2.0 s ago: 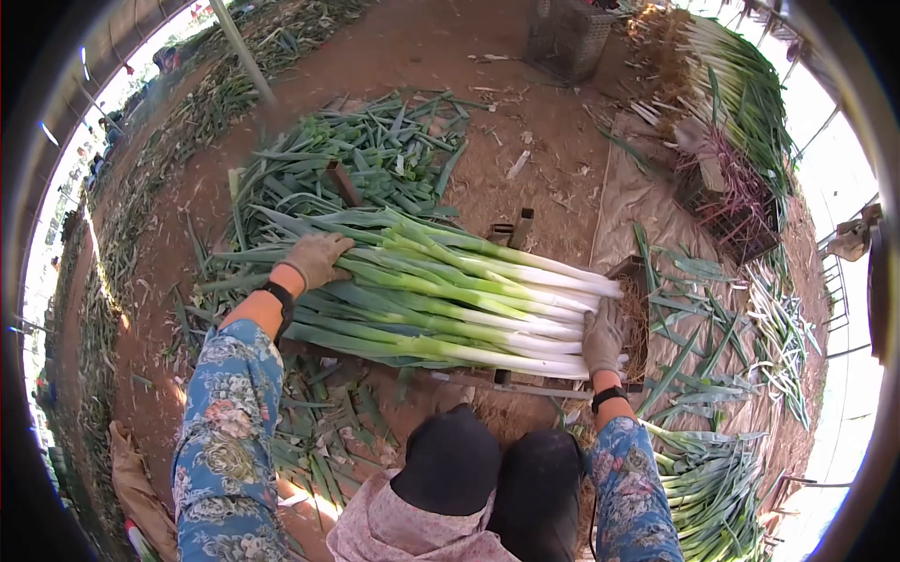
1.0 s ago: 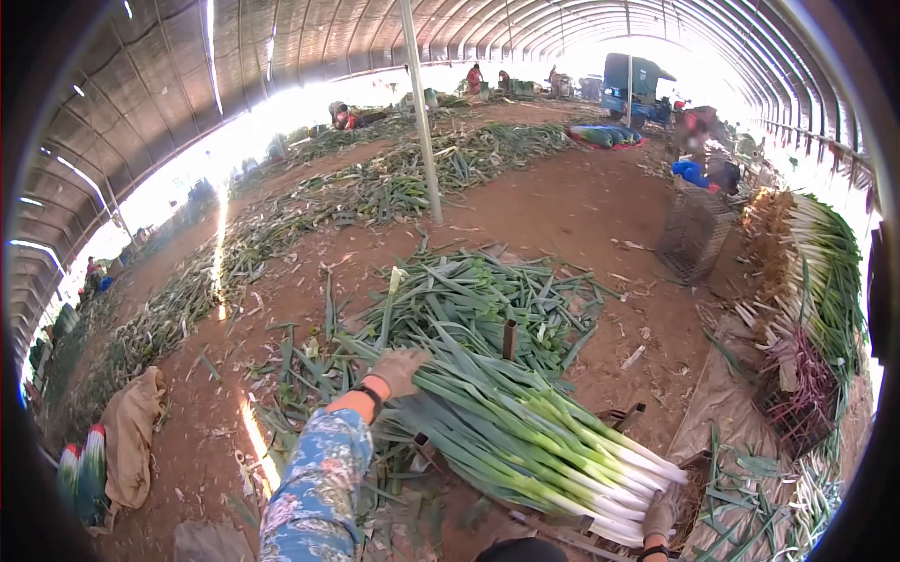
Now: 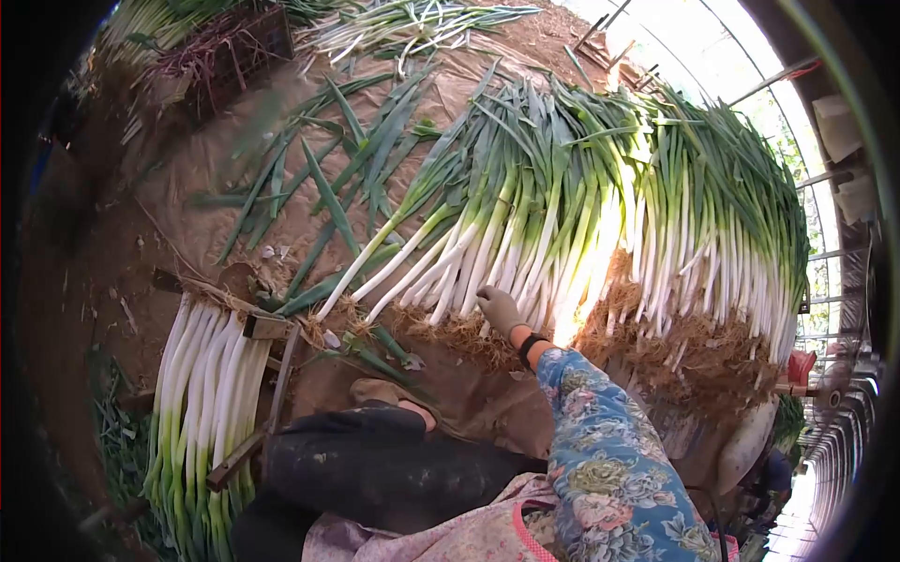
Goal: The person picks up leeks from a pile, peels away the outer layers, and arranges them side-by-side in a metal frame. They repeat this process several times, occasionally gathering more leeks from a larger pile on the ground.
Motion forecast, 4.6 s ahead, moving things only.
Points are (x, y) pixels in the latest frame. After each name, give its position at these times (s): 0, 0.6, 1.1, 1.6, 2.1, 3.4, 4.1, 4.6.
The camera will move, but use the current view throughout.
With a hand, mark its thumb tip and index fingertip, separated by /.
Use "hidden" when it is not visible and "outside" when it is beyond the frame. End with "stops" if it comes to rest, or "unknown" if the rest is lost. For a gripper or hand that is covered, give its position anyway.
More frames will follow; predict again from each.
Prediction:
long leek with roots: (495, 232) (478, 218) (518, 221) (671, 231) hidden (134, 536) (144, 410) (144, 427)
left hand: (272, 556)/(254, 546) (260, 536)/(249, 525) (257, 542)/(250, 532) outside/(216, 555) (215, 488)/(192, 459) outside/(133, 554) (155, 457)/(144, 452) (164, 458)/(153, 451)
right hand: (477, 298)/(477, 292) (456, 271)/(456, 267) (483, 253)/(500, 236) unknown

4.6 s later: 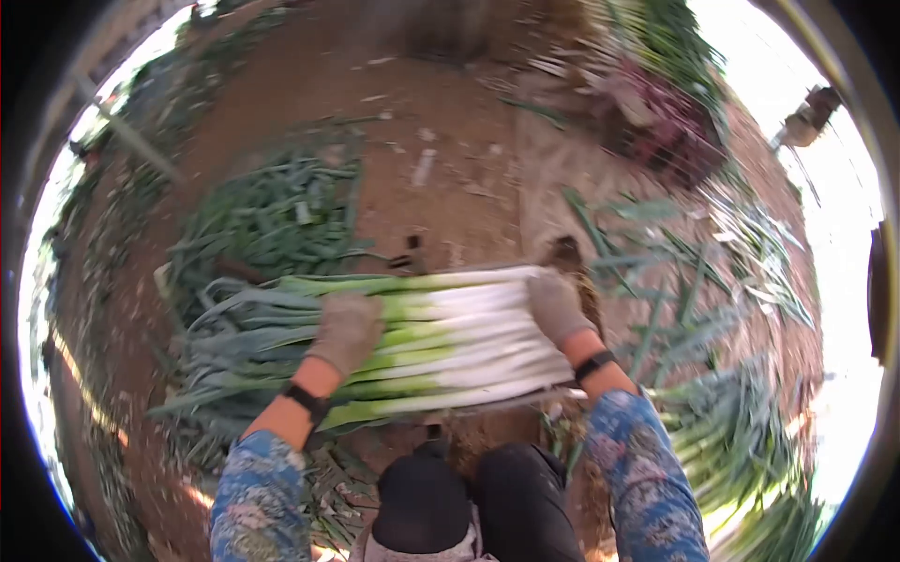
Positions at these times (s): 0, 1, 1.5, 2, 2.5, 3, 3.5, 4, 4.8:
long leek with roots: (398, 284) (332, 308) hidden hidden hidden hidden hidden hidden hidden
long leek with forked leaves: hidden hidden (698, 467) (697, 456) (774, 498) (753, 556) outside hidden hidden
left hand: (380, 328)/(377, 307) (227, 411)/(219, 386) unknown
right hand: (534, 297)/(532, 288) (533, 349)/(527, 330) unknown

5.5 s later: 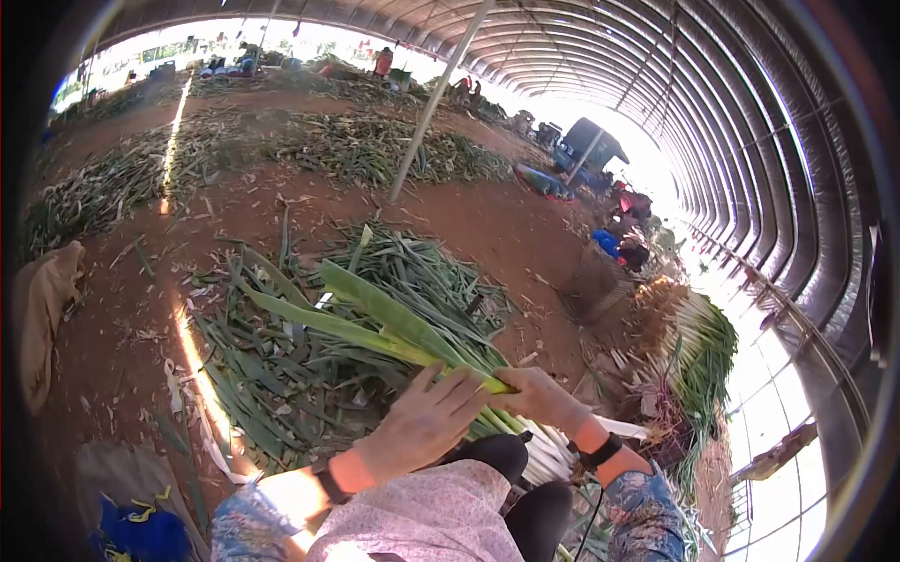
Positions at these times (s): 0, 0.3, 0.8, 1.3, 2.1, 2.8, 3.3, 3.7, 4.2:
long leek with forked leaves: (471, 377) (477, 414) (496, 412) (504, 425) (527, 380) (520, 393) stops
left hand: (465, 426)/(486, 393) (474, 402)/(481, 392) (404, 371)/(421, 361) (487, 426)/(511, 407) (510, 354)/(518, 356) (500, 368)/(503, 370) (497, 366)/(501, 368) (499, 362)/(500, 360) (506, 368)/(509, 363)
right hand: (490, 404)/(491, 385) (510, 443)/(511, 420) (552, 457)/(559, 445) (540, 459)/(540, 451) (541, 400)/(543, 390) (562, 424)/(560, 423) (557, 422)/(554, 424) (558, 475)/(561, 472) (546, 549)/(546, 550)

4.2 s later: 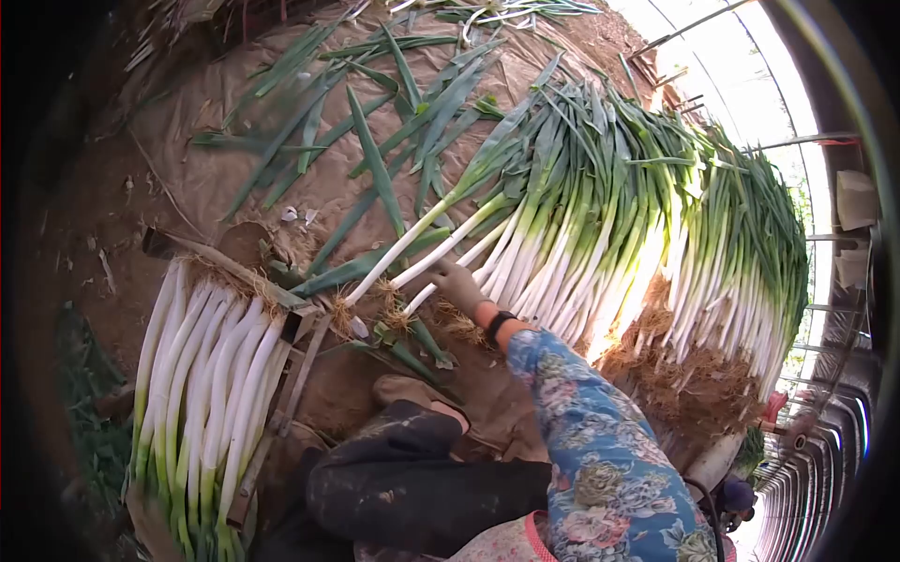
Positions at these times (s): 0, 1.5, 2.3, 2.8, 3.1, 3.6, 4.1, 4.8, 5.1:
long slender leek with roots: (443, 207) (107, 534) hidden (156, 481) (159, 428) (124, 428) (125, 436) (139, 410) (140, 415)

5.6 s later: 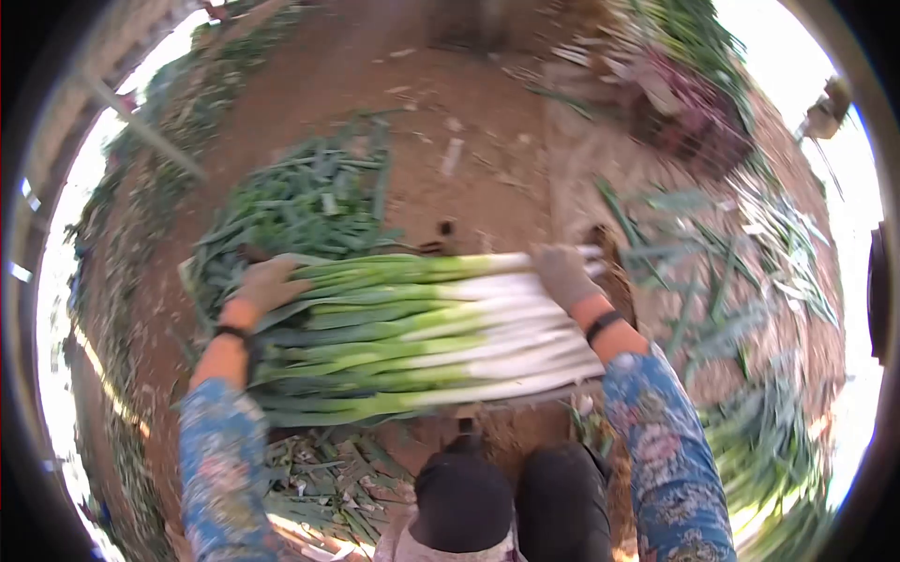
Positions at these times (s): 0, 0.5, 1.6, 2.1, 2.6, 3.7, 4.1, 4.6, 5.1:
long slender leek with roots: (415, 267) (452, 264) (448, 249) (448, 249) (448, 249) hidden hidden hidden hidden
pair of leeks: hidden hidden (702, 443) (706, 443) (757, 437) hidden hidden outside hidden
left hand: (309, 286)/(298, 272) (388, 274)/(385, 253) (416, 424)/(424, 397) (461, 427)/(460, 399) (465, 490)/(466, 456) unknown
right hand: (542, 262)/(540, 262) (535, 259)/(535, 258) (665, 458)/(666, 452) (658, 452)/(658, 445) (704, 444)/(711, 433) unknown

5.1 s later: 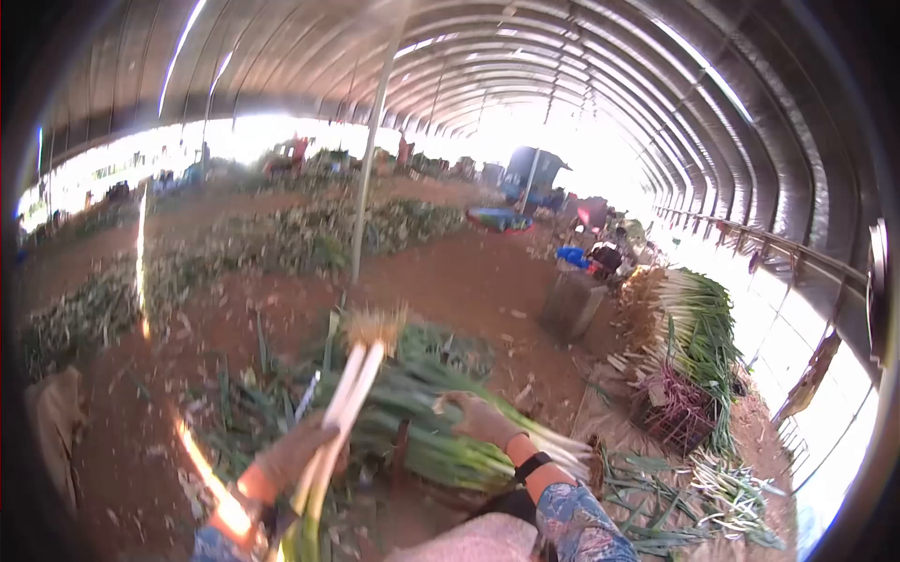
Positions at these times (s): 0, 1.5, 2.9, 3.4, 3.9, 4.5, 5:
pair of leeks: (311, 499) (492, 374) (546, 415) (544, 417) (528, 415) stops
left hand: (337, 427)/(345, 437) (425, 359)/(442, 342) (509, 419)/(519, 407) (508, 422)/(519, 411) (514, 419)/(516, 413) (503, 419)/(504, 411) (507, 414)/(511, 406)
right hand: (454, 405)/(456, 399) (551, 412)/(559, 397) (576, 438)/(576, 436) (571, 449)/(573, 445) (558, 443)/(558, 445) (556, 446)/(556, 448) (563, 442)/(563, 442)

